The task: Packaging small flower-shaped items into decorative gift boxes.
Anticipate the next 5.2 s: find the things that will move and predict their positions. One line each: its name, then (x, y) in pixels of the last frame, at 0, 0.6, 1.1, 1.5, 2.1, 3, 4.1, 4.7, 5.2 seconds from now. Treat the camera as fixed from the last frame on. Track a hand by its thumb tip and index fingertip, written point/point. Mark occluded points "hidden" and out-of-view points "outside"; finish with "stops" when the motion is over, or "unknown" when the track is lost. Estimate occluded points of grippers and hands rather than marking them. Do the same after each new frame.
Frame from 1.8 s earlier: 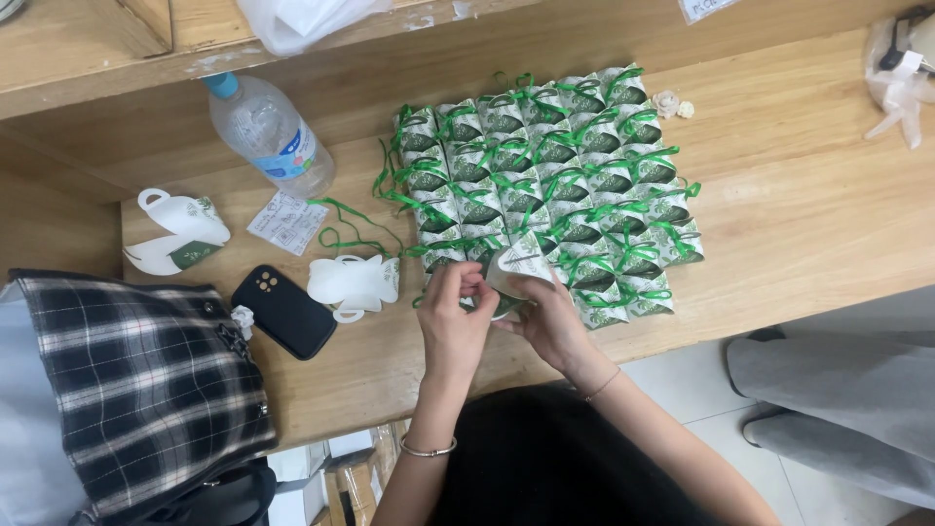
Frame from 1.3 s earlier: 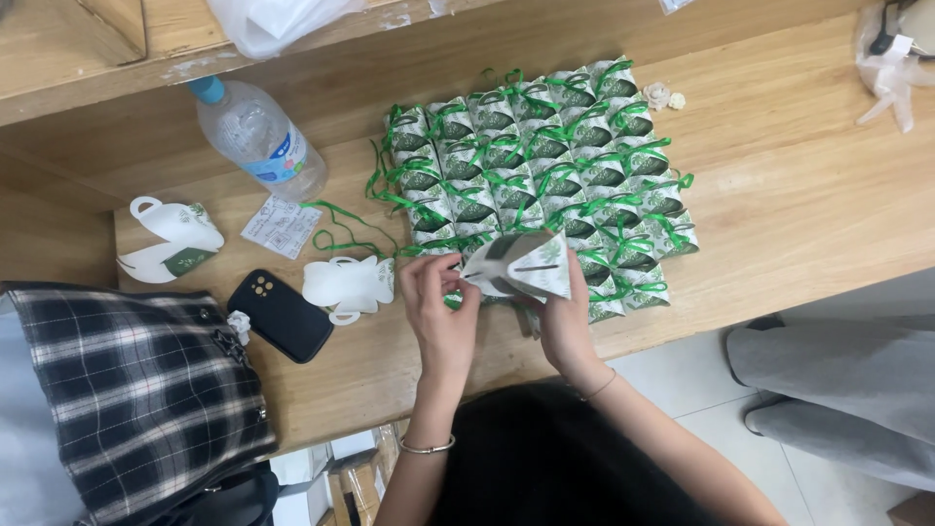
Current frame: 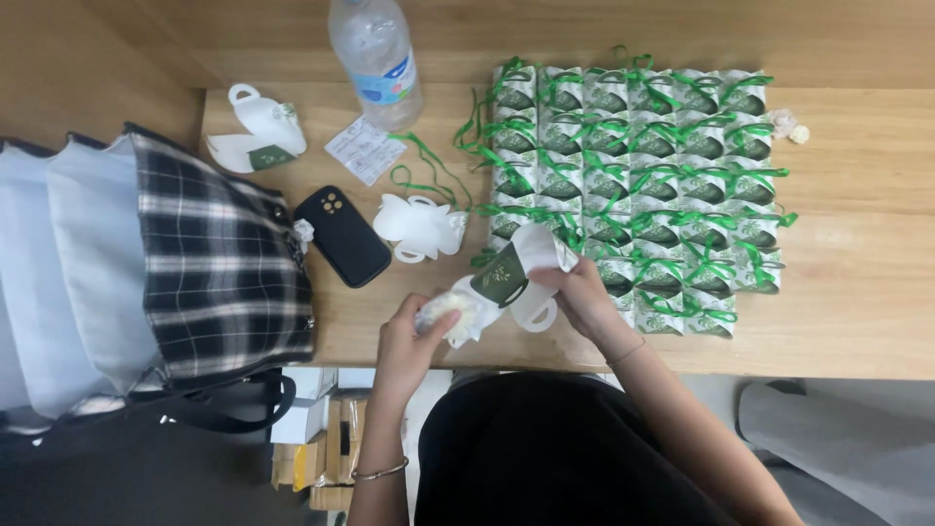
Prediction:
white and green leaf-print gift box: (519, 275) (407, 223) (412, 241) (418, 233) stops
large cream flower-shaped item: (450, 310) (333, 313) (369, 289) (398, 271) (524, 276) (567, 257) hidden hidden (566, 257)
printed plastic pouch: (456, 313) (262, 320) (309, 301) (331, 281) (505, 291) (613, 242) (564, 222) (589, 237) (538, 237)
left hand: (456, 313)/(439, 314) (310, 305)/(328, 304) (359, 296)/(367, 282) (393, 285)/(394, 262) (519, 295)/(520, 272) (522, 232)/(562, 238) (490, 227)/(503, 207) (496, 249)/(522, 224) (458, 249)/(473, 227)
right hand: (535, 275)/(529, 259) (430, 244)/(444, 225) (432, 242)/(432, 236) (447, 232)/(448, 211) (546, 260)/(530, 245) (585, 287)/(585, 274) (574, 300)/(579, 291) (580, 275)/(567, 242) (570, 274)/(562, 254)

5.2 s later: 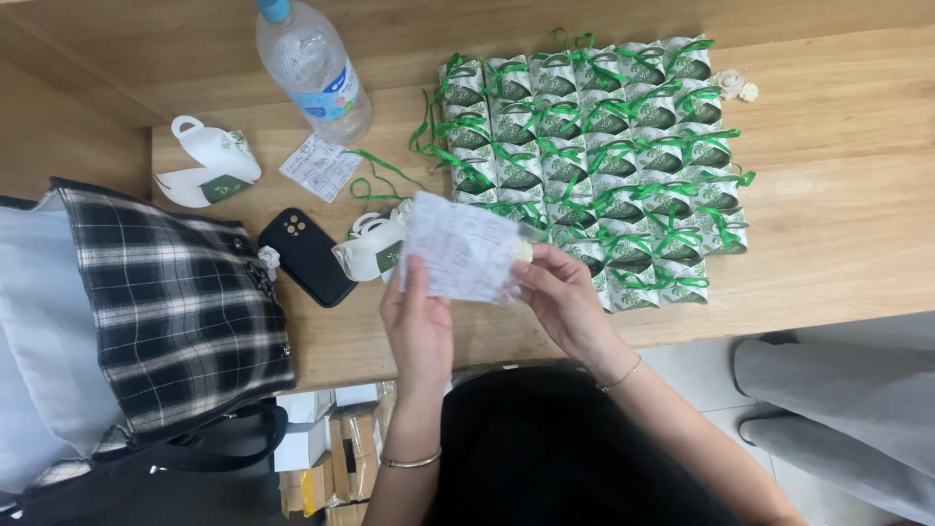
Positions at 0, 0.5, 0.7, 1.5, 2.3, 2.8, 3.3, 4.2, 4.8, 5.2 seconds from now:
large cream flower-shaped item: (520, 254) (517, 247) (516, 249) (525, 247) (501, 250) (495, 269) (534, 279) (748, 247) (795, 101) (769, 80)
printed plastic pouch: (462, 251) (426, 368) (474, 367) (474, 367) (474, 367) (474, 367) (474, 367) (474, 367) (667, 281) (658, 271)
left hand: (411, 264)/(425, 239) (426, 270)/(465, 262) (512, 287)/(505, 252) (512, 279)/(513, 250) (478, 272)/(470, 237) (484, 298)/(472, 237) (532, 307)/(504, 256) (753, 256)/(742, 246) (669, 267)/(632, 214) (658, 261)/(647, 244)
right hand: (528, 269)/(517, 251) (535, 260)/(537, 244) (539, 264)/(539, 256) (584, 257)/(568, 208) (556, 250)/(529, 226) (537, 262)/(516, 230) (569, 280)/(553, 246) (760, 253)/(742, 227) (807, 104)/(802, 101) (772, 92)/(765, 94)

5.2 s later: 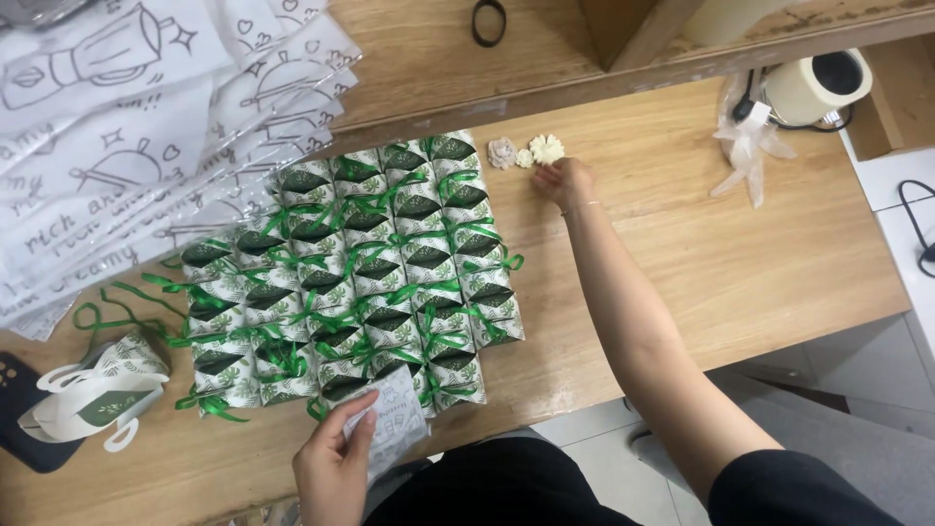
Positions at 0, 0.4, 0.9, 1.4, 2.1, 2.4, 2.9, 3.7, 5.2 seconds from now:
printed plastic pouch: (383, 421) (365, 355) outside outside outside outside outside (6, 327) outside
white and green leaf-print gift box: hidden hidden hidden hidden (296, 433) (296, 433) (296, 433) (305, 443) (193, 439)
green ribbon: hidden hidden hidden hidden (297, 442) (297, 442) (297, 442) (303, 448) (237, 408)
left hand: (370, 418)/(366, 393) (383, 394)/(326, 336) (232, 469)/(203, 420) outside/(28, 522) outside (56, 317)/(65, 308) (74, 291)/(73, 280) (17, 314)/outside (201, 475)/(106, 393)
right hand: (558, 158)/(554, 159) (485, 237)/(463, 233) (293, 455)/(287, 443) (154, 476)/(155, 466) (296, 461)/(299, 454) (330, 483)/(335, 477) (328, 490)/(331, 484) (319, 463)/(317, 437) (285, 431)/(290, 428)

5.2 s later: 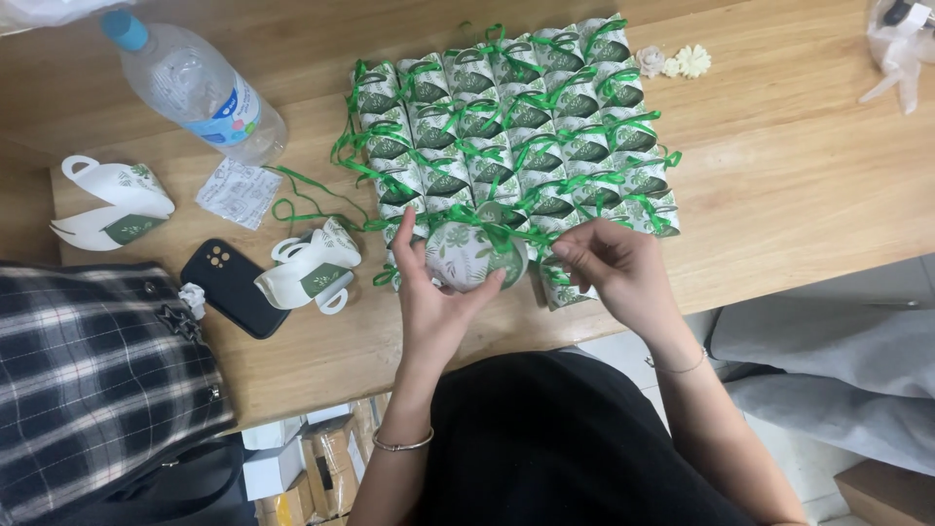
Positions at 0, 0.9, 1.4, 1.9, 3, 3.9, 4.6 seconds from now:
white and green leaf-print gift box: (473, 256) (488, 276) (494, 279) (488, 274) (512, 311) (473, 286) (346, 316)
green ribbon: (504, 234) (505, 237) (508, 238) (526, 236) (554, 264) (535, 252) (409, 228)
left hand: (501, 275)/(410, 207) (519, 306)/(441, 230) (521, 316)/(455, 235) (517, 293)/(444, 236) (494, 301)/(492, 260) (453, 284)/(432, 244) (310, 332)/(327, 313)
right hand: (561, 247)/(559, 249) (527, 241)/(529, 233) (530, 250)/(536, 238) (552, 256)/(550, 254) (556, 255)/(565, 255) (589, 246)/(580, 247) (468, 207)/(449, 205)

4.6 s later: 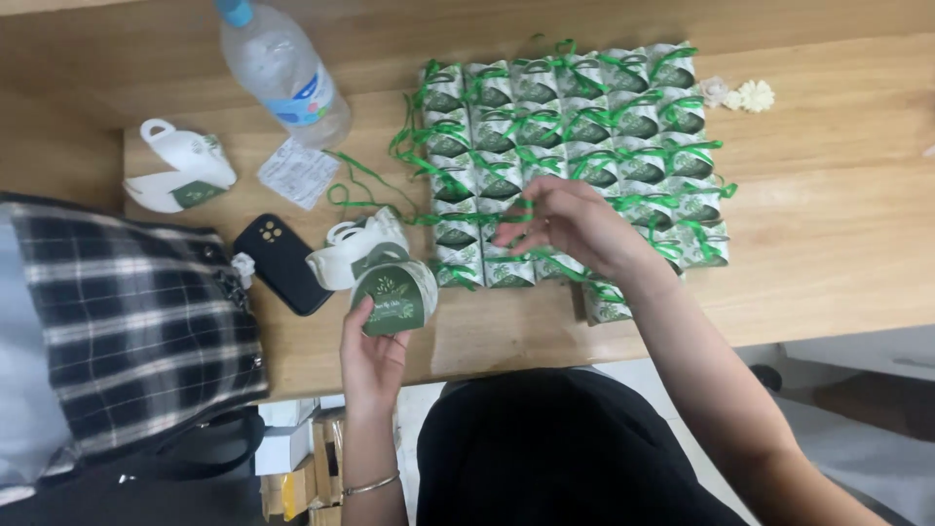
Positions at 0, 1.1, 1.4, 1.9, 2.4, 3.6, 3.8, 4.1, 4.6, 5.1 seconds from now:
white and green leaf-print gift box: (394, 295) (438, 285) (487, 297) (485, 277) (543, 245) (584, 262) (581, 261) (589, 241) (580, 252) (527, 263)
green ribbon: (475, 218) (375, 187) stops
printed plastic pouch with small cream flower: hidden hidden hidden hidden hidden hidden hidden hidden (547, 256) (474, 282)
left hand: (363, 303)/(378, 289) (456, 315)/(420, 247) (500, 327)/(476, 258) (501, 305)/(458, 242) (513, 270)/(474, 219) (542, 256)/(530, 250) (541, 248)/(532, 245) (504, 237)/(502, 238) (559, 271)/(525, 231) (488, 279)/(474, 269)
right hand: (540, 205)/(522, 201) (461, 286)/(470, 268) (508, 292)/(515, 283) (538, 258)/(540, 255) (599, 222)/(589, 203) (582, 261)/(615, 215) (585, 260)/(627, 212) (618, 239)/(603, 214) (578, 260)/(568, 247) (539, 262)/(533, 249)

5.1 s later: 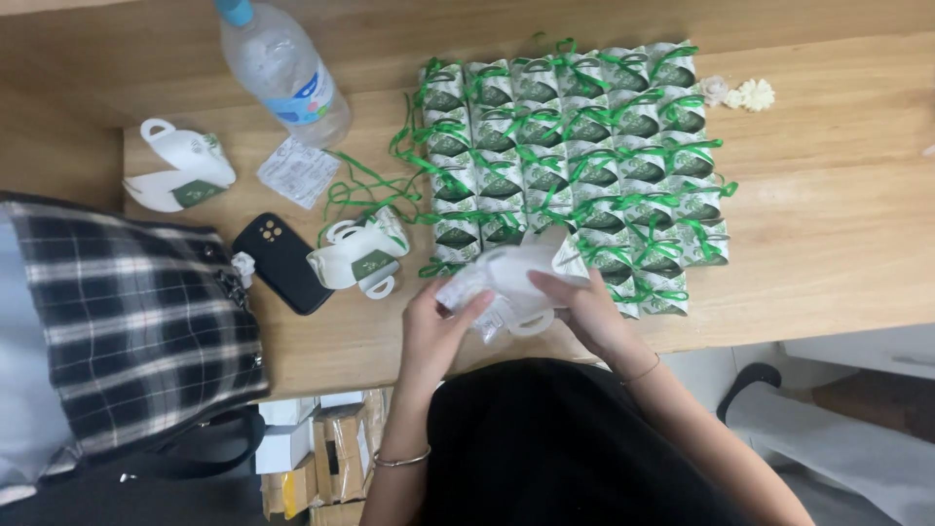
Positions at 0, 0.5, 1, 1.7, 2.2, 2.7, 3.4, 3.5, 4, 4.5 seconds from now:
white and green leaf-print gift box: (526, 278) (325, 243) (366, 258) (365, 249) stops
printed plastic pouch with small cream flower: (472, 300) (375, 318) (389, 354) (368, 304) (473, 244) (494, 258) (534, 287) (535, 288) (548, 237) (481, 214)
left hand: (487, 297)/(472, 286) (387, 313)/(369, 292) (401, 348)/(391, 331) (368, 295)/(368, 284) (422, 260)/(422, 225) (484, 265)/(492, 279) (533, 282)/(536, 258) (533, 281)/(537, 257) (464, 232)/(496, 230) (442, 192)/(452, 162)
right hand: (538, 277)/(531, 263) (344, 243)/(342, 228) (375, 260)/(389, 239) (429, 288)/(421, 270) (483, 263)/(490, 235) (499, 288)/(514, 241) (547, 272)/(556, 245) (561, 260)/(554, 249) (587, 225)/(575, 227) (563, 270)/(568, 267)

